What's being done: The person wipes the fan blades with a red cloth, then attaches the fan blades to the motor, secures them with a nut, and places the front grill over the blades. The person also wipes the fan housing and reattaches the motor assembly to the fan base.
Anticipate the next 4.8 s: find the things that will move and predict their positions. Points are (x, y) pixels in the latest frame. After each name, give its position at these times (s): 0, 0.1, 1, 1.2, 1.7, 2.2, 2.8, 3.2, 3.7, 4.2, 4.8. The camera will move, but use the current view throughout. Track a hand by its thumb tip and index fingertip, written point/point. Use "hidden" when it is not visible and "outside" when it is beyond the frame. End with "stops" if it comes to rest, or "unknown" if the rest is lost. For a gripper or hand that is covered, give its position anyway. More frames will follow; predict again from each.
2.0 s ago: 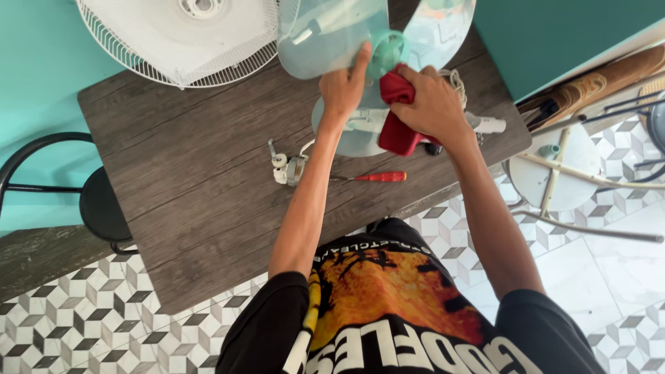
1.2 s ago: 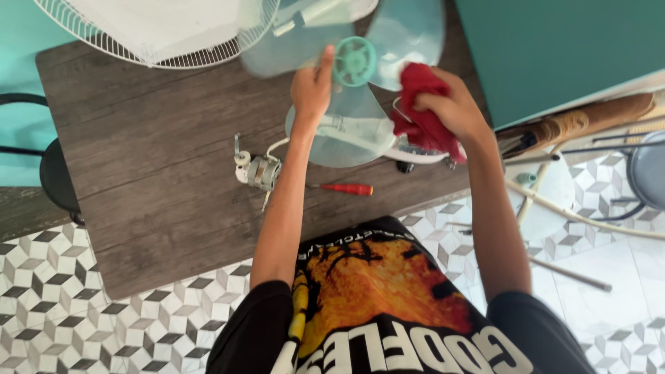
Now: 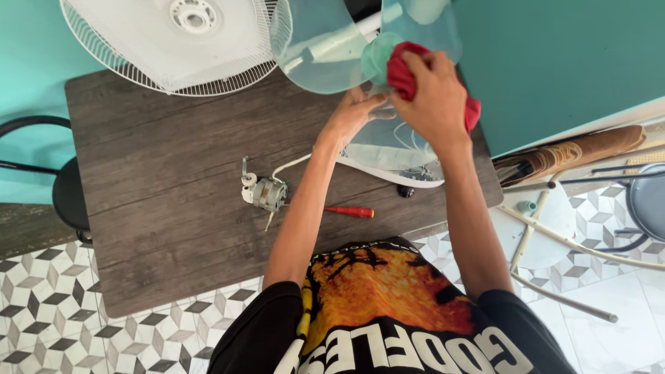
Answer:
translucent green fan blades: (382, 59) (381, 63) (372, 74) (356, 76) (365, 101) (353, 132) (385, 141) (390, 152) (338, 153) (298, 162) (280, 172)
red cloth: (416, 75) (419, 86) (404, 71) (450, 99) (465, 100) stops
small metal fan motor: (266, 192) (266, 192) (266, 192) (266, 192) (266, 192) (266, 192) (260, 174) (263, 177) (263, 171) (270, 177) (273, 180)
left hand: (384, 96)/(369, 64) (380, 91)/(386, 81) (355, 79)/(360, 82) (346, 81)/(346, 83) (362, 106)/(356, 102) (339, 147)/(335, 133) (301, 183)/(263, 157) (296, 181)/(269, 158) (274, 169)/(281, 164) (289, 180)/(290, 174) (290, 183)/(291, 175)
right hand: (399, 96)/(408, 58) (391, 103)/(394, 64) (403, 64)/(413, 40) (457, 66)/(485, 50) (436, 101)/(447, 98) (375, 146)/(374, 139) (393, 168)/(396, 163) (399, 181)/(400, 174) (360, 177)/(360, 166) (325, 182)/(324, 173) (307, 184)/(309, 175)

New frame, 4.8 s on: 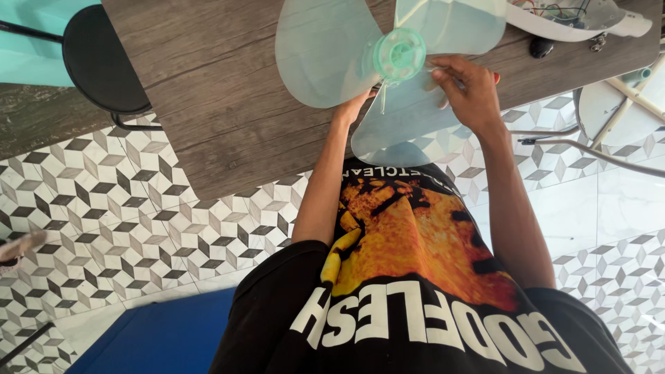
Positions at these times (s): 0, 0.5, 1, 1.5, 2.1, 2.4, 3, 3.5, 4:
translucent green fan blades: (399, 55) (415, 40) (406, 46) (398, 58) (409, 42) (416, 40) (441, 20) outside outside
small metal fan motor: (372, 69) (374, 70) (373, 73) (372, 69) (373, 65) (376, 64) (383, 68) (361, 80) (356, 87)
left hand: (375, 75)/(373, 66) (378, 71)/(370, 62) (377, 72)/(372, 67) (376, 72)/(370, 60) (377, 67)/(368, 53) (375, 70)/(369, 57) (375, 71)/(365, 68) (351, 80)/(342, 74) (345, 87)/(339, 84)
right hand: (436, 71)/(436, 60) (453, 60)/(453, 52) (445, 59)/(445, 53) (430, 70)/(435, 61) (440, 59)/(443, 48) (442, 56)/(447, 49) (460, 40)/(458, 37) outside outside

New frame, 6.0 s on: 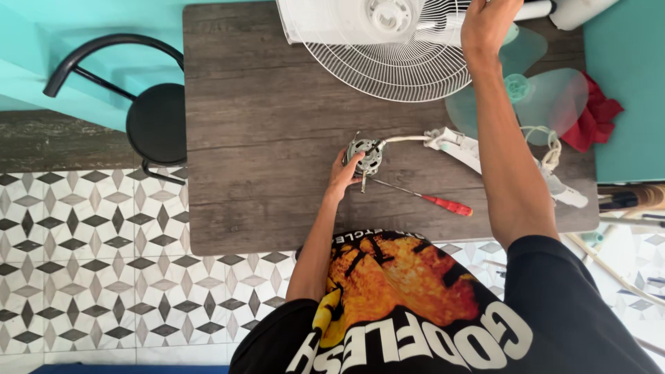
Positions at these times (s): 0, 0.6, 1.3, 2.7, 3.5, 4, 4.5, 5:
white wire fan grill: (390, 21) (433, 45) (412, 125) (374, 143) (370, 149) (366, 147) (371, 146) (367, 151)
left hand: (362, 154)/(352, 149) (357, 156)/(347, 153) (358, 160)/(361, 148) (390, 148)/(393, 138) (374, 153)/(369, 147) stops
right hand: outside (589, 29)/(597, 25) (482, 191)/(478, 192) (446, 206)/(452, 206) (434, 212)/(447, 211) (427, 214)/(442, 211) (431, 204)/(442, 204) (457, 171)/(465, 167)

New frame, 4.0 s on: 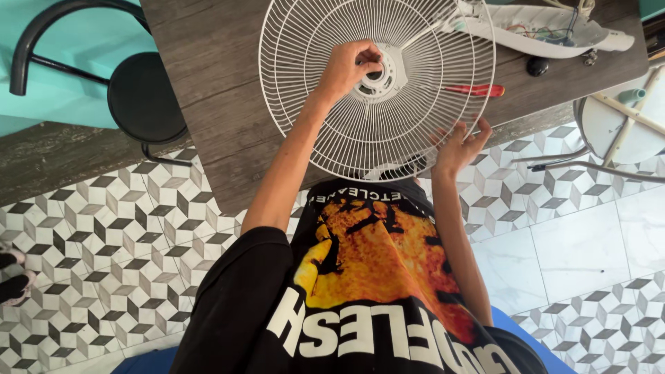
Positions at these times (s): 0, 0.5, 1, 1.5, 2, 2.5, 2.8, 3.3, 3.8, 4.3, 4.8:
translucent green fan blades: outside outside outside outside outside outside outside outside (424, 39) (427, 31) (393, 30)
white wire fan grill: (376, 71) (382, 67) (383, 71) (367, 64) (357, 74) (357, 76) (365, 82) (395, 78) (395, 80) (390, 86) (388, 87)
left hand: (381, 65)/(380, 59) (385, 62)/(384, 56) (386, 64)/(382, 60) (368, 58)/(363, 56) (359, 76)/(354, 75) (359, 78)/(354, 74) (362, 84)/(362, 73) (392, 76)/(391, 70) (383, 74)/(383, 66) (386, 87)/(381, 74) (383, 86)/(377, 80)
right hand: (461, 124)/(477, 116) (463, 112)/(476, 109) (489, 64)/(498, 56) (496, 30)/(487, 33) (482, 19)/(486, 25) outside outside (457, 125)/(449, 118) (455, 129)/(449, 123) (457, 132)/(453, 108) (450, 128)/(447, 107)

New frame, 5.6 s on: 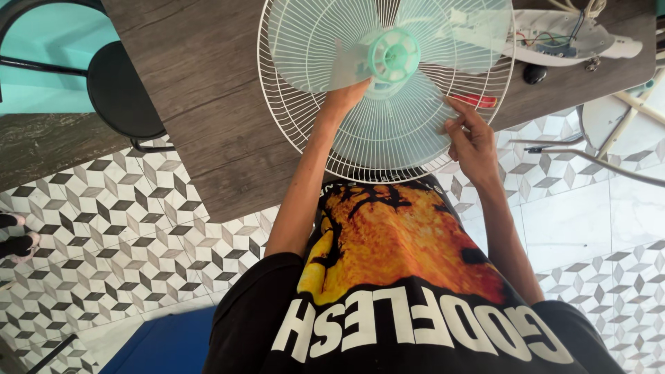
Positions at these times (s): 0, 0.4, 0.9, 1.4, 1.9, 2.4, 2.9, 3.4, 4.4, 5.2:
translucent green fan blades: (393, 56) (392, 57) (387, 54) (380, 62) (381, 68) (396, 74) (388, 63) (392, 65) (413, 63) (407, 63)
white wire fan grill: (386, 69) (388, 69) (381, 62) (382, 68) (382, 67) (412, 61) stops
black cap nut: (534, 74) (534, 74) (534, 74) (534, 74) (534, 74) (534, 74) (534, 74) (538, 79) (432, 55) (414, 57)
left hand: (378, 71)/(378, 58) (378, 72)/(378, 59) (379, 67)/(374, 45) (369, 73)/(368, 58) (358, 103)/(349, 75) (398, 61)/(404, 51) (396, 61)/(394, 59) (393, 66)/(394, 60) (407, 66)/(408, 28) (412, 84)/(406, 34)
right hand: (448, 124)/(447, 101) (438, 122)/(433, 92) (388, 91)/(401, 34) (372, 95)/(393, 33) (377, 100)/(393, 41) (387, 93)/(404, 40) (472, 79)/(477, 69) (518, 80)/(552, 77) (425, 73)/(435, 30) (407, 75)/(417, 39)

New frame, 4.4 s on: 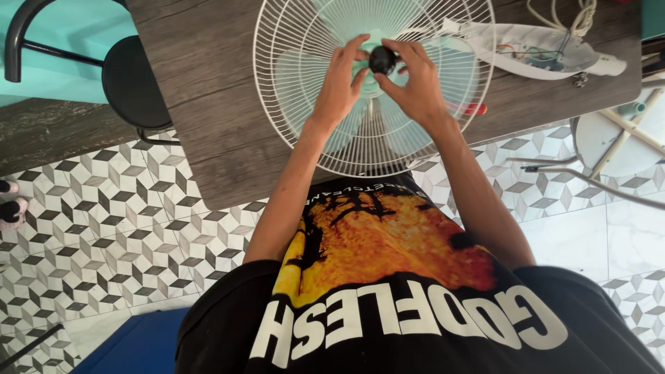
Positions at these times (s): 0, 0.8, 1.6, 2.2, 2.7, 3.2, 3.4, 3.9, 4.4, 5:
black cap nut: (382, 59) (370, 62) (371, 59) (372, 55) (371, 53) stops
left hand: (368, 72)/(367, 36) (372, 88)/(365, 42) (375, 85)/(362, 37) (375, 85)/(367, 40) (376, 82)/(361, 36) (376, 80)/(365, 41) (375, 78)/(362, 40) (376, 78)/(361, 33) (377, 79)/(351, 27) (376, 77)/(353, 26)
right hand: (380, 77)/(386, 38) (366, 79)/(373, 46) (393, 64)/(405, 24) (376, 71)/(401, 25) (367, 72)/(381, 38) (366, 70)/(393, 22) (369, 70)/(378, 32) (369, 70)/(367, 38) (368, 43)/(393, 50) (388, 63)/(384, 57)

